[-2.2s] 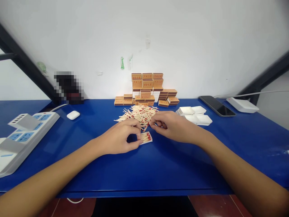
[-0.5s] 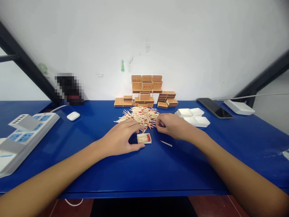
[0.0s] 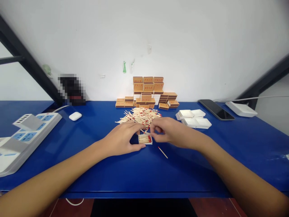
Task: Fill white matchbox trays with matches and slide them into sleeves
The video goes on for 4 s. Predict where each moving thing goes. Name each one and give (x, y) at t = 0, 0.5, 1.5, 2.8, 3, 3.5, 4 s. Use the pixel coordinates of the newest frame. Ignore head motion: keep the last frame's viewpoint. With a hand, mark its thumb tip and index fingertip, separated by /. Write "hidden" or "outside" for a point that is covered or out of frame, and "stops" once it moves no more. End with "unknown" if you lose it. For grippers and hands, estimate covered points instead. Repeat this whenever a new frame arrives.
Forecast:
red-tipped match: (163, 153) (163, 153) (149, 131) hidden hidden hidden hidden
left hand: (144, 145)/(146, 130) (145, 145)/(143, 136) (146, 144)/(147, 133) (144, 149)/(140, 140) stops
right hand: (154, 135)/(155, 136) (150, 136)/(153, 139) (153, 133)/(149, 131) (163, 116)/(164, 117) (159, 124)/(160, 124) (160, 123)/(162, 124) (161, 125)/(165, 125)

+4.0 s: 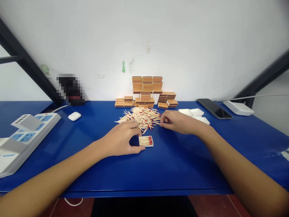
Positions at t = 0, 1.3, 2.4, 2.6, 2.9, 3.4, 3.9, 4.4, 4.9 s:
red-tipped match: hidden hidden (158, 127) (159, 127) (159, 127) (146, 136) (145, 139) hidden hidden
right hand: (161, 124)/(164, 125) (164, 128)/(166, 129) (164, 131)/(165, 131) (165, 131)/(166, 131) (164, 130)/(166, 131) (151, 137)/(152, 137) (149, 142)/(150, 142) (151, 140)/(152, 141) (150, 139)/(151, 141)

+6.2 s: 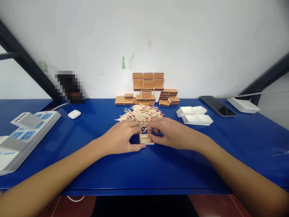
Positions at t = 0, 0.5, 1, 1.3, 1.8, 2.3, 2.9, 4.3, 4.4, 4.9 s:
red-tipped match: hidden hidden (156, 126) (157, 125) (146, 135) hidden hidden hidden hidden hidden
red-tipped match: hidden hidden hidden hidden hidden hidden (157, 120) (151, 125) (145, 133) (146, 137)
right hand: (152, 136)/(154, 139) (157, 122)/(163, 124) (158, 125)/(162, 127) (161, 127)/(162, 128) (151, 134)/(152, 136) (166, 112)/(166, 114) (161, 119)/(161, 120) (153, 126)/(158, 128) (148, 133)/(152, 134) (150, 136)/(152, 137)

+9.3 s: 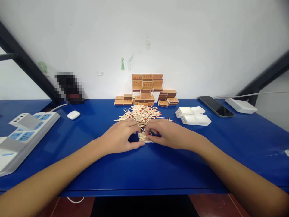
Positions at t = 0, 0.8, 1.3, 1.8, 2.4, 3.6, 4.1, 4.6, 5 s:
white matchbox tray: (145, 138) (145, 138) (144, 138) (146, 137) (145, 137) (146, 137) (146, 137) (148, 118) (148, 119)
orange matchbox sleeve: (163, 104) (163, 104) (163, 104) (163, 104) (163, 104) (144, 127) (136, 114) (136, 118) (135, 118)
left hand: (145, 143)/(138, 137) (145, 143)/(140, 135) (145, 143)/(138, 138) (144, 144)/(140, 136) (145, 143)/(141, 135) (143, 136)/(141, 117) (135, 121)/(134, 113) (134, 119)/(133, 115) (139, 122)/(127, 123)
right hand: (149, 136)/(150, 138) (160, 120)/(162, 122) (147, 137)/(147, 139) (150, 127)/(154, 130) (167, 112)/(166, 114) (147, 133)/(146, 126) (153, 146)/(152, 135) (153, 124)/(153, 118) (152, 123)/(154, 118)

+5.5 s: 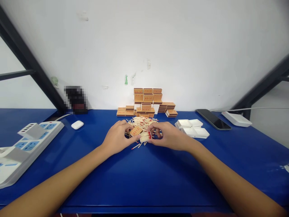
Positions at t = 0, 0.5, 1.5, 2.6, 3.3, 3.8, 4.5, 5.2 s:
white matchbox tray: (145, 137) (146, 134) (148, 125) (144, 124) (139, 123) (139, 122) hidden hidden
orange matchbox sleeve: (136, 131) (136, 129) (137, 127) (139, 125) (138, 123) (138, 122) (120, 108) (123, 106)
left hand: (140, 135)/(134, 132) (137, 134)/(135, 127) (136, 133)/(138, 122) (137, 130)/(137, 120) (136, 128)/(137, 119) (135, 126)/(137, 118) (118, 109)/(117, 107) (118, 112)/(117, 111)
right hand: (149, 141)/(150, 135) (150, 138)/(151, 132) (151, 129)/(150, 123) (147, 129)/(145, 120) (140, 137)/(140, 115) (138, 142)/(139, 117) (152, 126)/(148, 122) (176, 113)/(176, 114)

